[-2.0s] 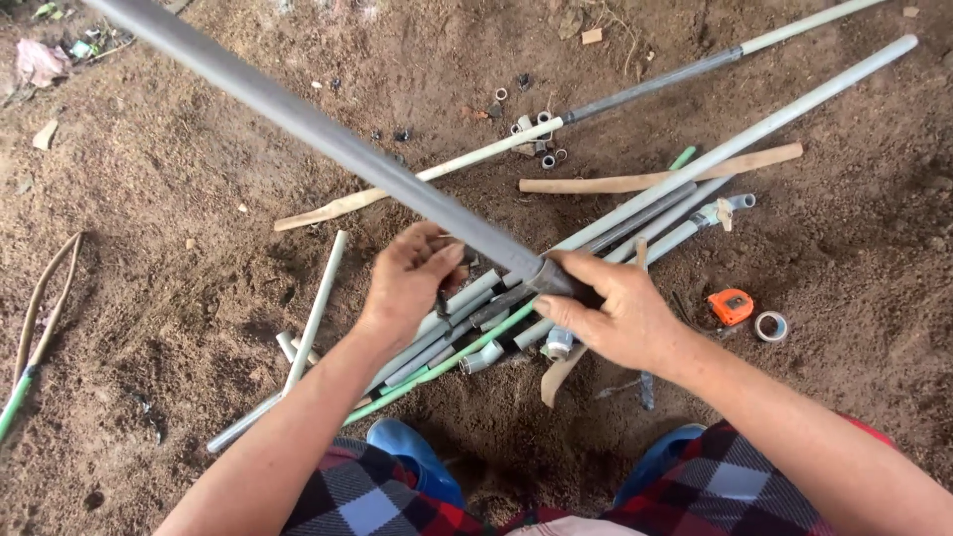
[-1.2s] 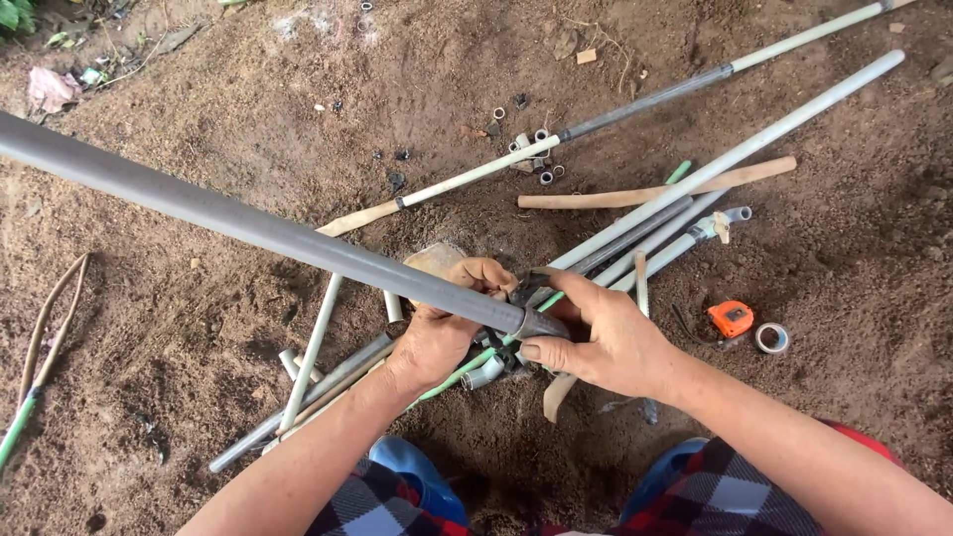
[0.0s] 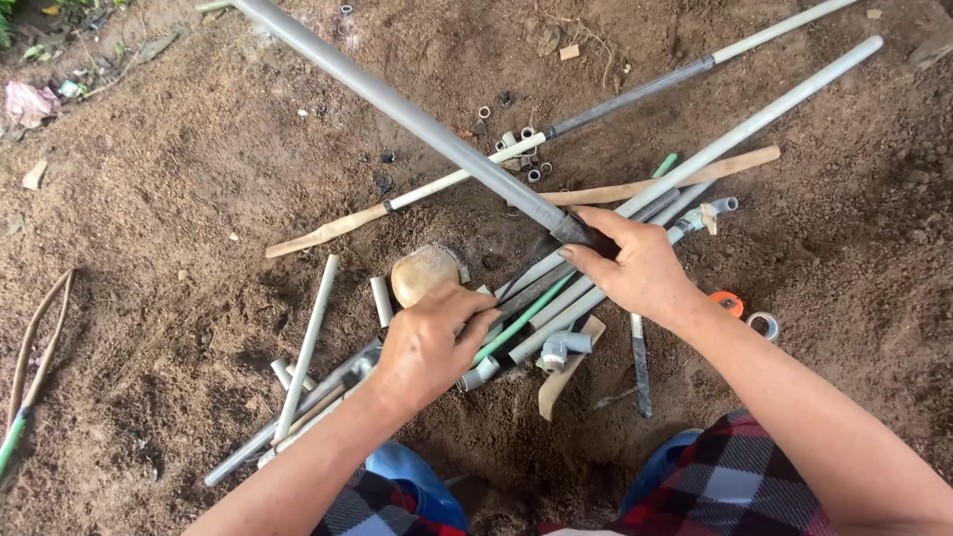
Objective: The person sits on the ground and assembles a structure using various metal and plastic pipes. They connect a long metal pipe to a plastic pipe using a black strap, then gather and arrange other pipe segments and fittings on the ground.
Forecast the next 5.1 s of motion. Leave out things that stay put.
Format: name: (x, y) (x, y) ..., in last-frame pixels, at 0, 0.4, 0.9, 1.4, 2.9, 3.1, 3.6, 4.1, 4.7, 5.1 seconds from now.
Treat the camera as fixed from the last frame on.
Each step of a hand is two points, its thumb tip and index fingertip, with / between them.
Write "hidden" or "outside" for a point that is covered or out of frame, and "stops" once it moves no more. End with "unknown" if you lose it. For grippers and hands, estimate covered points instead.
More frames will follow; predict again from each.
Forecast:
long grey pipe with dark sleeve and elbow end: (474, 162) (425, 237) (364, 336) (322, 362) (482, 186) (498, 177) (532, 162) (513, 170) (368, 264) (356, 334)
black rubber strap: (521, 271) (522, 296) (491, 338) (489, 334) (535, 271) (545, 269) (542, 254) (531, 260) (477, 305) (479, 335)
left hand: (491, 311)/(493, 308) (508, 318)/(504, 319) (495, 272)/(485, 279) (486, 295)/(471, 297) (544, 312)/(516, 268) (537, 301)/(530, 287) (489, 299)/(498, 301) (492, 297)/(488, 311) (464, 259)/(467, 282) (478, 267)/(481, 289)
right hand: (565, 256)/(569, 216) (537, 291)/(540, 286) (520, 350)/(517, 337) (508, 363)/(481, 327) (575, 273)/(552, 243) (580, 265)/(562, 236) (594, 236)/(579, 212) (577, 242)/(574, 211) (521, 327)/(511, 298) (515, 356)/(489, 323)

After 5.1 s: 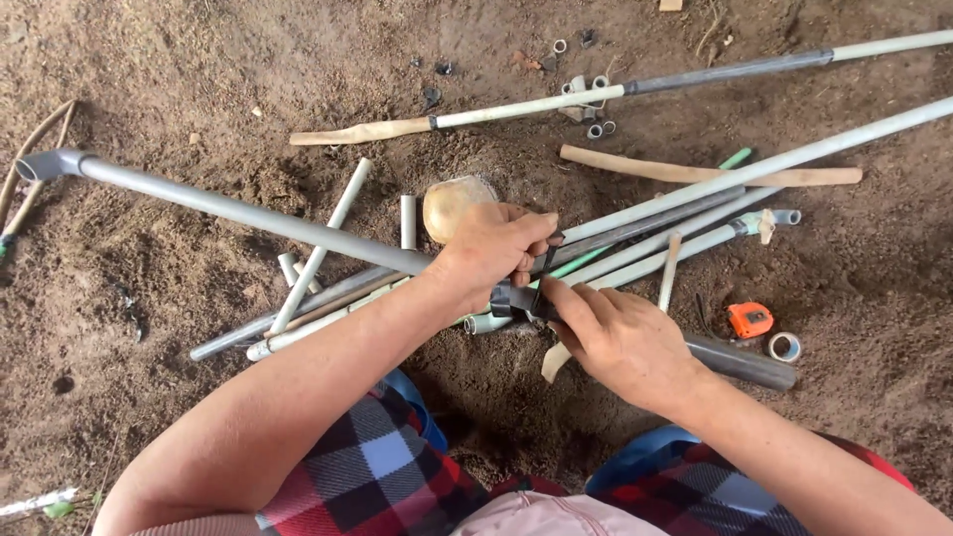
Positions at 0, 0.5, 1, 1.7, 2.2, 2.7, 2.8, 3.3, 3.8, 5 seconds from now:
long grey pipe with dark sleeve and elbow end: (399, 259) (403, 215) (629, 121) (645, 113) (700, 91) (637, 119) (610, 135) (570, 150) (579, 159) (496, 129)
black rubber strap: (533, 290) (559, 282) (661, 217) (626, 231) (630, 210) (651, 229) (651, 242) (587, 277) (615, 261) (558, 235)
left hand: (550, 217)/(546, 242) (549, 197)/(539, 177) (565, 289)/(582, 207) (576, 265)/(573, 252) (558, 258)/(557, 228) (566, 219)/(582, 201) (568, 221)/(590, 211) (569, 252)/(599, 308) (561, 282)/(571, 283) (567, 208)/(549, 232)
right hand: (564, 321)/(551, 281) (578, 305)/(568, 284) (679, 238)/(651, 193) (699, 241)/(667, 196) (730, 207)/(703, 171) (698, 248)/(670, 221) (683, 266)/(640, 211) (674, 288)/(620, 235) (675, 288)/(624, 231) (570, 244)/(588, 199)

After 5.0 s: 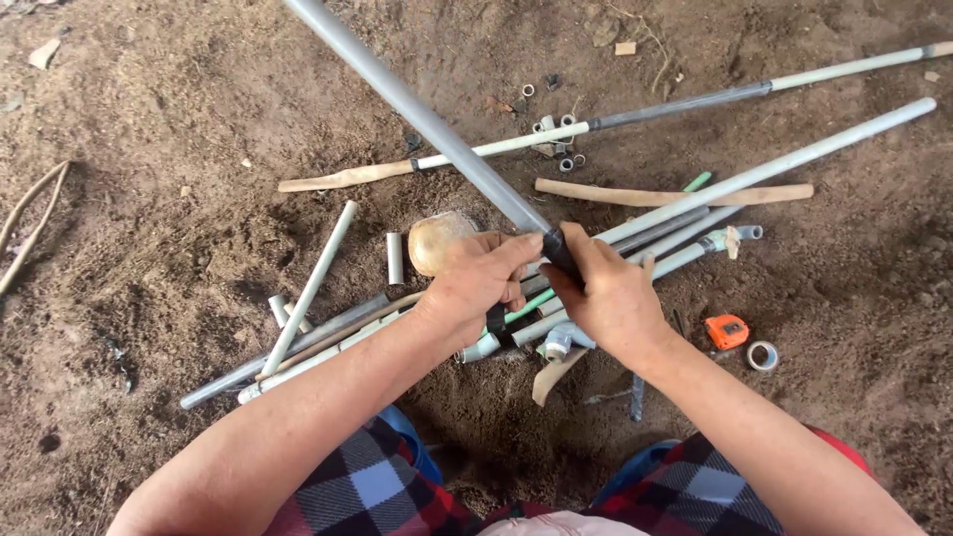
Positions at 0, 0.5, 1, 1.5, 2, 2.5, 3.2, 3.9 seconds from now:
long grey pipe with dark sleeve and elbow end: (474, 168) (423, 231) (385, 286) (377, 291) (458, 210) (570, 145) (584, 137) (573, 145)
black rubber strap: (533, 261) (518, 286) (492, 306) (502, 303) (538, 274) (577, 253) (587, 236) (572, 246)
left hand: (539, 236)/(525, 258) (519, 256)/(512, 279) (523, 266)/(511, 269) (540, 263)/(531, 255) (509, 325)/(495, 307) (565, 298)/(555, 252) (579, 286)/(540, 229) (523, 258)/(520, 275)
right hand: (546, 269)/(560, 228) (542, 292)/(547, 266) (533, 324)/(501, 305) (536, 326)/(501, 311) (572, 301)/(558, 253) (632, 264)/(612, 231) (636, 247)/(617, 224) (616, 261)/(614, 217)

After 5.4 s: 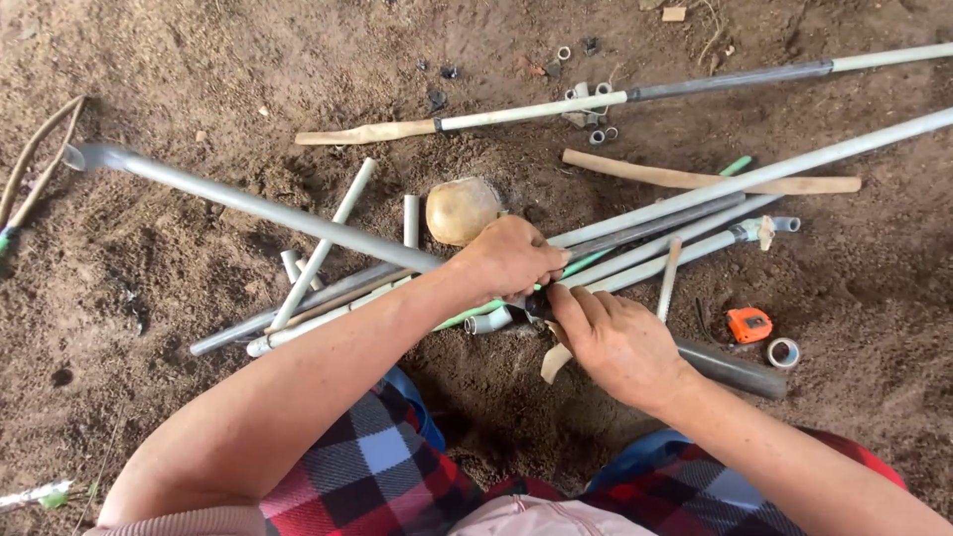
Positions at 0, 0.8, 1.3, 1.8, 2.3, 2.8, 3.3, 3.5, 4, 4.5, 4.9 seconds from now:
long grey pipe with dark sleeve and elbow end: (414, 261) (543, 142) (603, 123) (588, 130) (547, 133) (520, 144) (539, 153) (551, 141) (536, 146) (538, 133) (523, 152)
black rubber strap: (536, 298) (601, 237) (628, 232) (622, 236) (597, 228) (590, 233) (595, 244) (595, 234) (603, 238) (607, 221) (611, 245)
left hand: (551, 260)/(551, 276) (565, 241)/(551, 248) (609, 261)/(601, 227) (593, 249)/(580, 243) (575, 230)/(567, 233) (575, 230)/(567, 240) (586, 253)/(575, 238) (590, 239)/(582, 232) (595, 243)/(589, 223) (595, 226)/(590, 220) (608, 261)/(590, 222)
right hand: (566, 313)/(558, 292) (613, 261)/(609, 235) (650, 253)/(643, 248) (637, 253)/(629, 245) (597, 258)/(604, 212) (592, 258)/(612, 207) (599, 305)/(599, 292) (577, 283)/(594, 267) (598, 291)/(596, 273) (602, 262)/(630, 247) (600, 302)/(614, 283)

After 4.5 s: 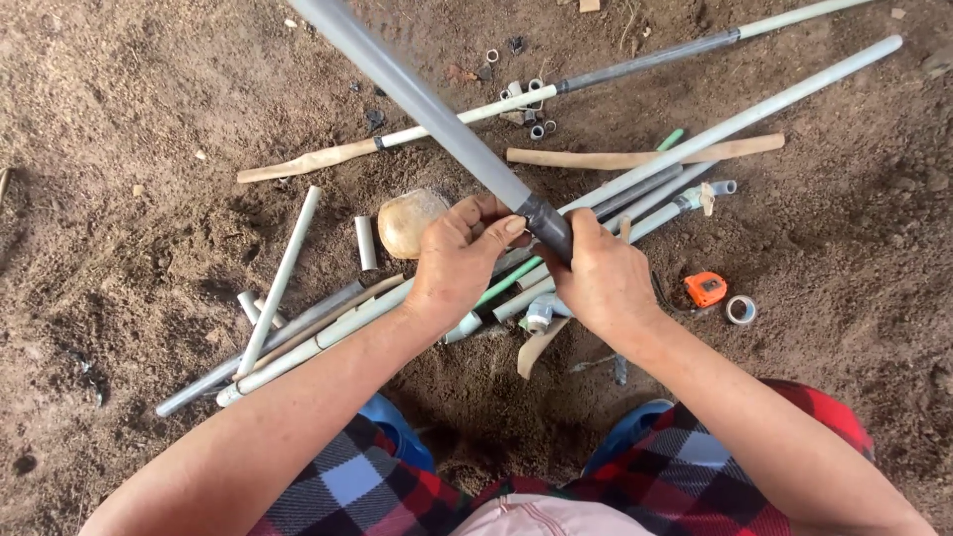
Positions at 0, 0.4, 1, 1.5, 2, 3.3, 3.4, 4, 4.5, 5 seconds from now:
long grey pipe with dark sleeve and elbow end: (459, 141) (446, 161) (421, 171) (397, 191) (394, 185) (370, 184) (362, 178) (384, 202) (357, 272) (315, 338)
black rubber strap: (533, 213) (543, 234) (528, 240) (518, 248) (508, 234) hidden hidden hidden hidden hidden
left hand: (522, 219)/(519, 215) (541, 250)/(521, 216) (533, 258)/(527, 228) (520, 225)/(516, 222) (538, 246)/(517, 227) (543, 251)/(530, 232) (540, 246)/(526, 226) (540, 249)/(524, 225) (501, 302)/(495, 237) (465, 312)/(449, 313)
right hand: (546, 253)/(570, 234) (545, 291)/(557, 270) (536, 310)/(541, 287) (535, 287)/(547, 262) (550, 284)/(558, 259) (561, 298)/(563, 274) (562, 281)/(567, 257) (574, 278)/(587, 245) (563, 254)/(562, 247) (528, 238)/(526, 254)

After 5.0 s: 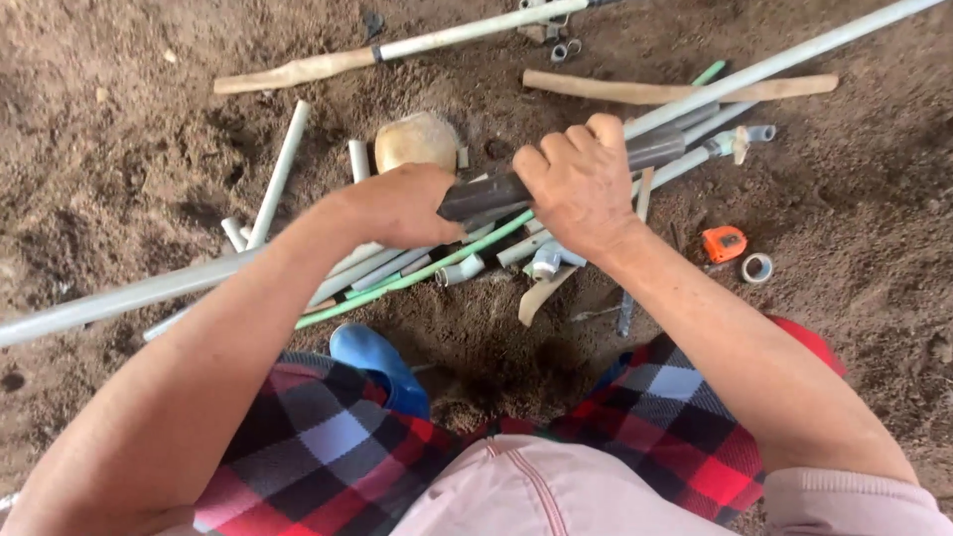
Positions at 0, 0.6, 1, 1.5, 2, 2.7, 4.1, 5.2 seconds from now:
long grey pipe with dark sleeve and elbow end: (290, 250) (255, 219) (151, 230) (167, 265) (189, 257) (184, 250) (184, 250) (177, 233)
left hand: (461, 232)/(444, 232) (407, 204)/(406, 184) (323, 182)/(310, 156) (318, 214)/(303, 191) (322, 231)/(324, 202) (337, 234)/(333, 198) (349, 233)/(340, 212) (330, 226)/(338, 208)
right hand: (541, 150)/(537, 170) (507, 149)/(539, 118) (632, 194)/(637, 189) (534, 242)/(526, 225) (488, 220)/(504, 216) (513, 192)/(525, 196) (492, 231)/(496, 218) (497, 136)/(479, 102)

